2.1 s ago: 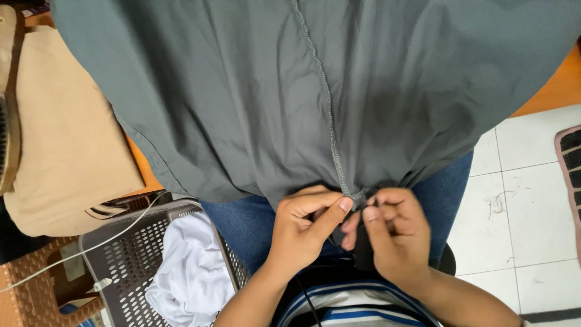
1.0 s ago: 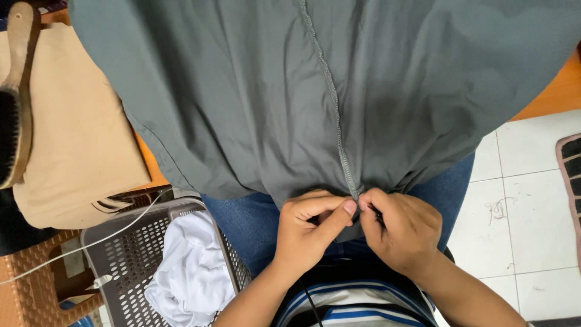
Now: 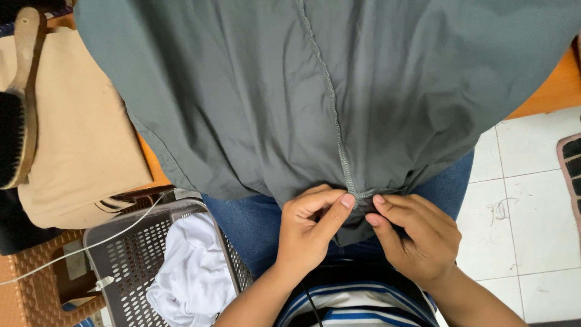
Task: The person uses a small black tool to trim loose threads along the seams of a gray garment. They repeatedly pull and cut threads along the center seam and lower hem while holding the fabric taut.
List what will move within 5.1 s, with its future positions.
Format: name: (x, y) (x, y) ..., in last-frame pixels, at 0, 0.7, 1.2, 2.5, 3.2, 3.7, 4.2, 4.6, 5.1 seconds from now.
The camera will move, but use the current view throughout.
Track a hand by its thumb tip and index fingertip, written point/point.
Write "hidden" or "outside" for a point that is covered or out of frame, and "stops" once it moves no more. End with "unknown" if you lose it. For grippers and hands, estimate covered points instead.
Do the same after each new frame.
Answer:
gray garment: (323, 98) (324, 98) (325, 97) (322, 92) (317, 95) (307, 104) (306, 77) (308, 63) (383, 8)
black thread snips: (396, 229) (397, 227) (412, 211) (382, 188) (400, 185) (391, 159) (397, 140) (396, 138) (560, 61)
left hand: (351, 198)/(357, 206) (352, 200)/(359, 205) (343, 191)/(334, 212) (319, 179)/(326, 190) (297, 171)/(305, 183) outside unknown
right hand: (369, 211)/(376, 205) (368, 207)/(373, 205) (431, 214)/(402, 184) (350, 164)/(370, 189) (366, 158)/(391, 182) (352, 142)/(380, 157) (355, 133)/(387, 146) (349, 131)/(383, 144) (486, 17)/(551, 42)

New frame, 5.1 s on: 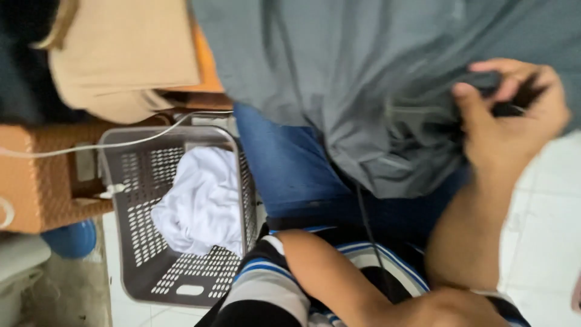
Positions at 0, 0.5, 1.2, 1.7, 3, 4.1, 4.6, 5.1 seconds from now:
gray garment: (390, 68) (451, 96) (345, 135) (358, 140) (366, 142) (371, 146) stops
black thread snips: (512, 108) outside (444, 226) (429, 223) (422, 248) (415, 258) (409, 247) (422, 246)
right hand: (460, 78)/(504, 95) (542, 141)/(566, 144) (401, 217)/(435, 228) (393, 204)/(408, 213) (396, 233)/(394, 236) (407, 244)/(391, 248) (401, 237)/(389, 246) (406, 237)/(400, 252)

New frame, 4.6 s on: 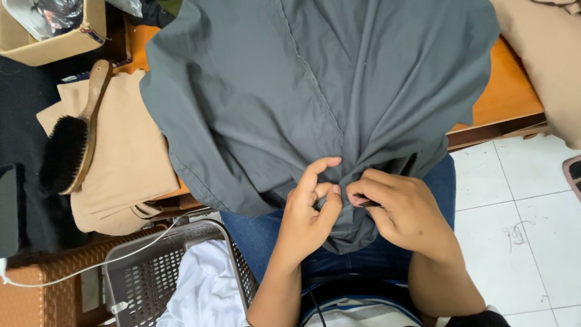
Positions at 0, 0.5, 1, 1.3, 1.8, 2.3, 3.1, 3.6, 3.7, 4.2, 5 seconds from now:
black thread snips: (368, 202) (378, 199) (378, 197) (375, 196) (383, 190) (392, 212) (386, 208) (388, 209) (388, 209) (390, 208) (424, 157)
left hand: (333, 189)/(340, 163) (335, 187)/(353, 177) (333, 183)/(354, 182) (353, 200)/(353, 193) (341, 191)/(342, 192) (341, 194)/(346, 195) (343, 194)/(348, 195) (346, 196)/(349, 197) (347, 195)/(349, 197) (347, 193)/(349, 197) (285, 163)/(273, 166)
right hand: (359, 193)/(350, 202) (361, 192)/(359, 207) (365, 181)/(363, 203) (359, 180)/(355, 197) (387, 194)/(371, 183) (359, 204)/(363, 198) (357, 200)/(362, 198) (358, 200)/(360, 200) (362, 196)/(359, 203) (362, 196)/(359, 201) (395, 140)/(426, 158)

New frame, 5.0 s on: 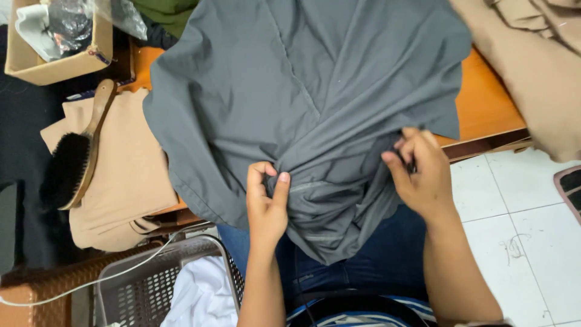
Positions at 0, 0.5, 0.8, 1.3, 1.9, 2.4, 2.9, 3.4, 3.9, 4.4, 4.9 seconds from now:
gray garment: (309, 120) (295, 118) (296, 131) (299, 138) (298, 148) (304, 168) (312, 161) (308, 153) (306, 153) (304, 158) (302, 162)
black thread snips: (410, 165) (364, 231) (416, 299) (424, 297) (444, 265) (407, 267) (416, 245) (437, 251) (428, 253) (421, 258) (396, 261)
left hand: (282, 172)/(272, 175) (256, 153)/(245, 146) (250, 144)/(241, 138) (346, 222)/(349, 213) (213, 235)/(227, 234) outside outside/(326, 314) (349, 253)/(340, 260) (348, 255)/(335, 257) (342, 259)/(340, 267) (332, 289)/(335, 293)
right hand: (383, 150)/(413, 167) (335, 207)/(345, 191) (383, 267)/(406, 277) (392, 263)/(415, 280) (411, 235)/(437, 259) (369, 274)/(411, 264) (378, 247)/(417, 251) (393, 243)/(432, 260) (389, 255)/(429, 256) (380, 258)/(419, 259) (372, 268)/(410, 268)

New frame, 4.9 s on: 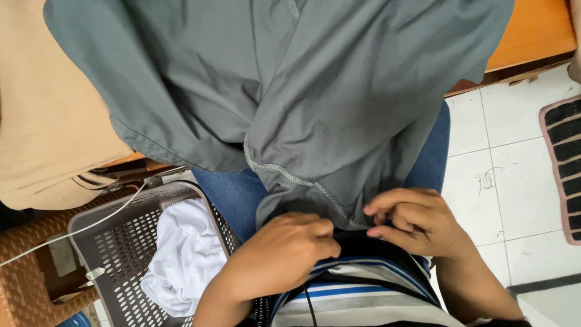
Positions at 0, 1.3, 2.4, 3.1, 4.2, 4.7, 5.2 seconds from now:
gray garment: (283, 100) (296, 98) (302, 99) (301, 104) stops
black thread snips: (399, 224) (423, 238) (436, 212) (365, 234) (361, 229) (360, 229) (361, 223)
left hand: (322, 255)/(325, 259) (351, 223)/(360, 217) (343, 222)/(343, 225) (349, 226)/(346, 233) (347, 226)/(346, 232) (347, 227)/(347, 233) (341, 229)/(342, 234)
right hand: (370, 233)/(415, 232) (371, 222)/(418, 238) (420, 213)/(436, 215) (365, 238)/(367, 222) (365, 240)/(367, 224) (362, 242)/(364, 224) (370, 234)/(367, 217)

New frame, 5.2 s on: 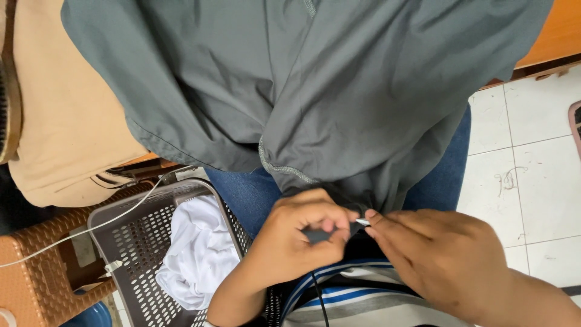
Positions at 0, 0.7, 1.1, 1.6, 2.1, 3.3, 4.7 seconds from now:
gray garment: (309, 100) (307, 91) (307, 76) (299, 55) (293, 33) (291, 59) (303, 65)
black thread snips: (365, 223) (447, 220) (459, 214) (402, 258) (417, 232) (408, 249) (414, 175)
left hand: (344, 228)/(344, 234) (192, 197)/(183, 201) (307, 189)/(282, 201) (215, 179)/(242, 158) (330, 224)/(321, 229) (186, 188)/(197, 151) (227, 205)/(244, 157)
right hand: (375, 234)/(372, 216) (392, 239)/(442, 223) (415, 213)/(462, 223) (357, 256)/(402, 257) (359, 205)/(413, 243) (350, 249)/(412, 249) (343, 155)/(400, 196)

